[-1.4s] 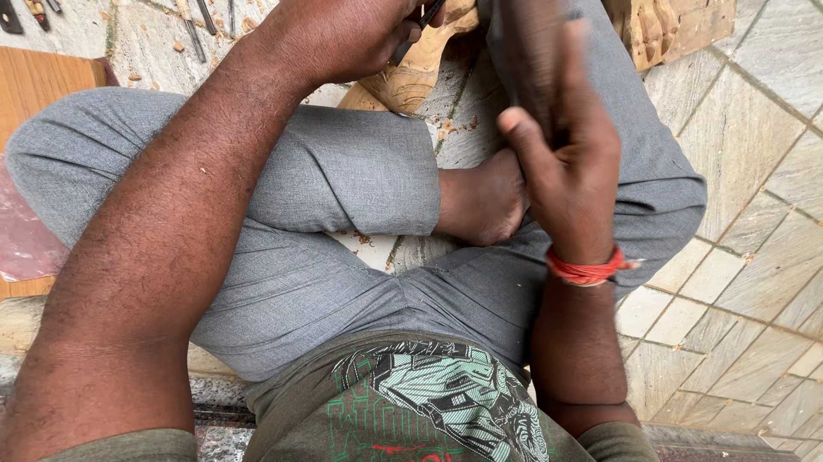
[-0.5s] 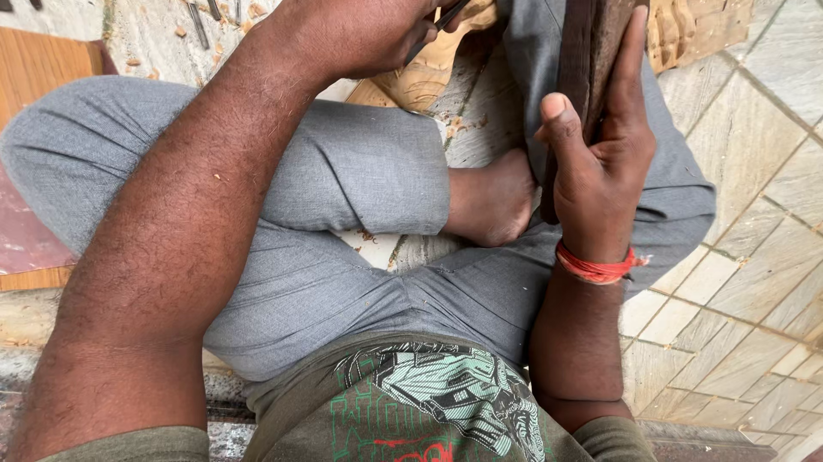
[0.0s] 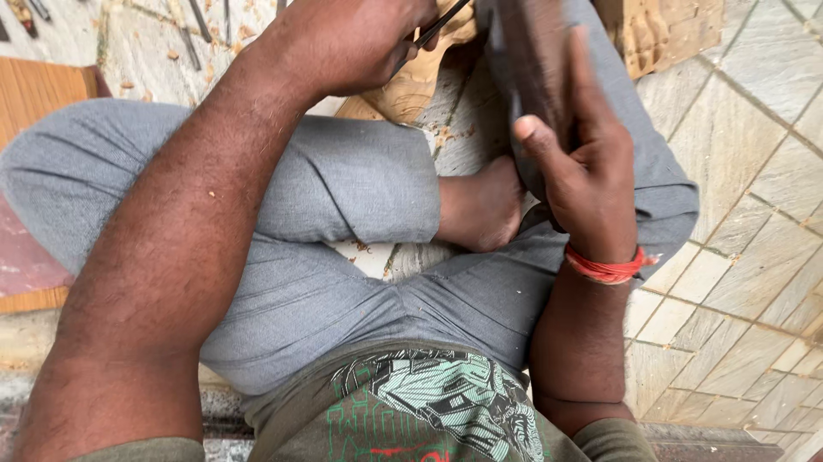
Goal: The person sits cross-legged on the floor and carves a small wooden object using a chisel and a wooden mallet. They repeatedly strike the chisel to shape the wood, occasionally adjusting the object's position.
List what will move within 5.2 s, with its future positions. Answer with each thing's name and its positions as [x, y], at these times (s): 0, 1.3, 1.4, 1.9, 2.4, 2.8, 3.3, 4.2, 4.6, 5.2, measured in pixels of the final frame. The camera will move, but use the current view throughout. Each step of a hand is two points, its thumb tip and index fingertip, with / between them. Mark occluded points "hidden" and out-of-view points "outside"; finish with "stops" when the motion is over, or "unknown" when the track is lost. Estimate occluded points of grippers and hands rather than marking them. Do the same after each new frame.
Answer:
dark wooden mallet: [535, 64] [548, 77] [527, 75] [557, 79] [546, 89] [510, 86] [532, 83] [523, 82] [541, 85] [438, 56]
thin dark metal chisel: [440, 23] [449, 36] [448, 35] [442, 39] [451, 52] [444, 52] [458, 60] [444, 30] [430, 31] [402, 17]
left hand: [412, 30]/[425, 20] [410, 41]/[426, 25] [409, 42]/[427, 27] [410, 45]/[423, 32] [411, 49]/[436, 28] [396, 54]/[422, 43] [403, 56]/[427, 49] [411, 43]/[421, 27] [388, 38]/[406, 22] [372, 50]/[366, 57]
right hand: [516, 117]/[585, 27] [506, 113]/[592, 32] [495, 119]/[573, 39] [509, 103]/[594, 33] [514, 112]/[602, 47] [484, 122]/[562, 51] [480, 131]/[568, 72] [492, 136]/[571, 69] [490, 139]/[587, 78] [460, 158]/[514, 77]

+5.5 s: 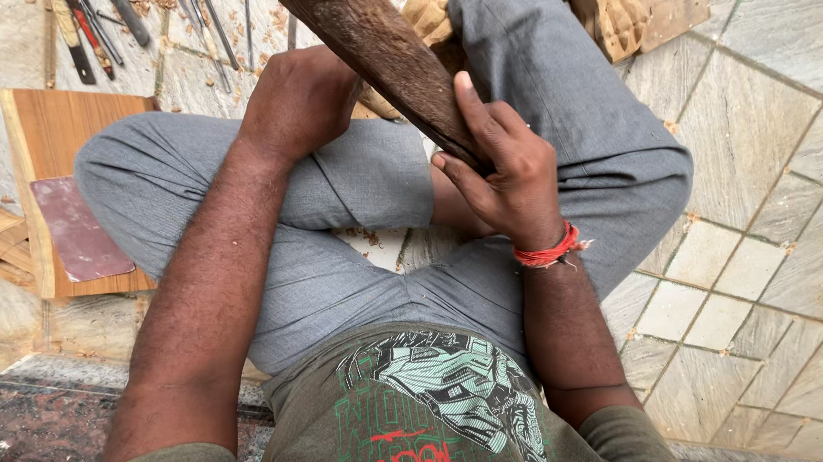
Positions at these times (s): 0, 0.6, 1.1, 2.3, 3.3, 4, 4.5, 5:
dark wooden mallet: [392, 64] [572, 67] [604, 34] [592, 35] [552, 53] [575, 62] [517, 51] [527, 50]
thin dark metal chisel: [347, 34] [332, 28] outside [207, 32] stops
wide flat steel chisel: hidden outside outside outside [431, 27] [431, 32] [432, 31] [405, 23]
left hand: [348, 73]/[346, 80] [335, 45]/[329, 25] [220, 17]/[204, 21] [395, 9]/[400, 3] [419, 53]/[427, 46] [420, 55]/[429, 51] [416, 51]/[425, 47] [397, 44]/[404, 39]
right hand: [428, 156]/[456, 70] [550, 82]/[570, 38] [573, 72]/[574, 50] [555, 86]/[577, 41] [528, 88]/[599, 19] [525, 88]/[602, 24] [504, 126]/[558, 28] [508, 129]/[563, 31]

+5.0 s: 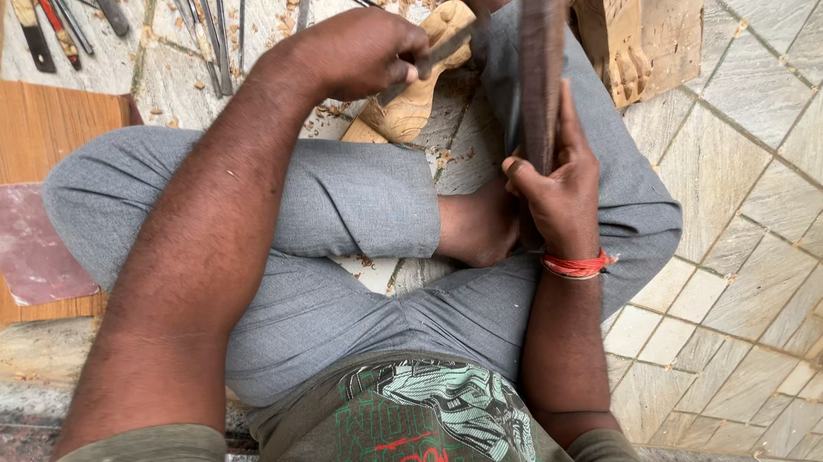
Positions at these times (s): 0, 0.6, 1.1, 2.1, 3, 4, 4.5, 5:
dark wooden mallet: [540, 96] [581, 97] [579, 102] [570, 101] [576, 97] [625, 286] [611, 257] hidden
carved wooden paw leg: [404, 103] [404, 103] [409, 125] [440, 105] [441, 120] stops
wide flat steel chisel: [431, 59] [352, 18] [338, 60] stops
long black narrow chisel: [346, 2] [346, 2] [346, 2] [346, 2] [346, 2] [346, 2] [346, 2] [340, 24]
left hand: [416, 76]/[422, 72] [357, 61]/[332, 51] [402, 132]/[391, 96] [431, 167]/[390, 149] [208, 18]/[202, 21] [395, 123]/[374, 132] [384, 164]/[385, 149] outside/[293, 11]
right hand: [518, 166]/[572, 82] [551, 142]/[584, 79] [550, 137]/[579, 79] [543, 132]/[568, 78] [544, 144]/[576, 78] [609, 300]/[625, 273] [576, 284]/[584, 275] [560, 288]/[572, 281]

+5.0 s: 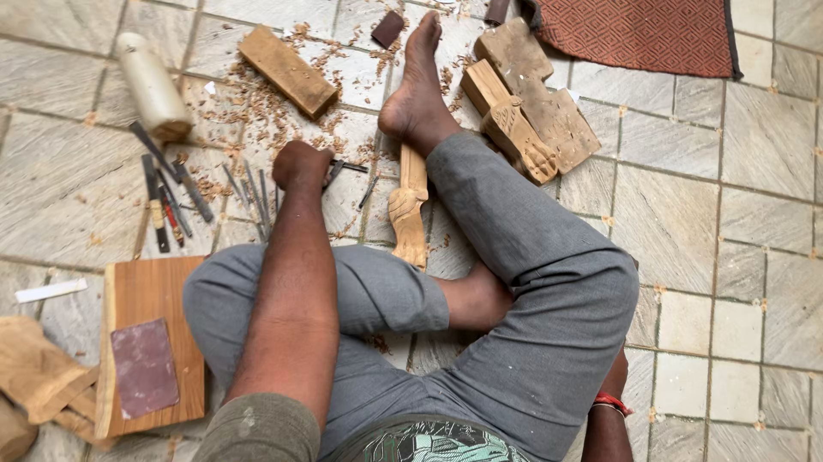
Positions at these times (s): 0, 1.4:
long black narrow chisel: [345, 164] [416, 149]
left hand: [331, 148]/[315, 166] [423, 167]/[414, 154]
right hand: [591, 330]/[604, 323] [565, 231]/[588, 195]

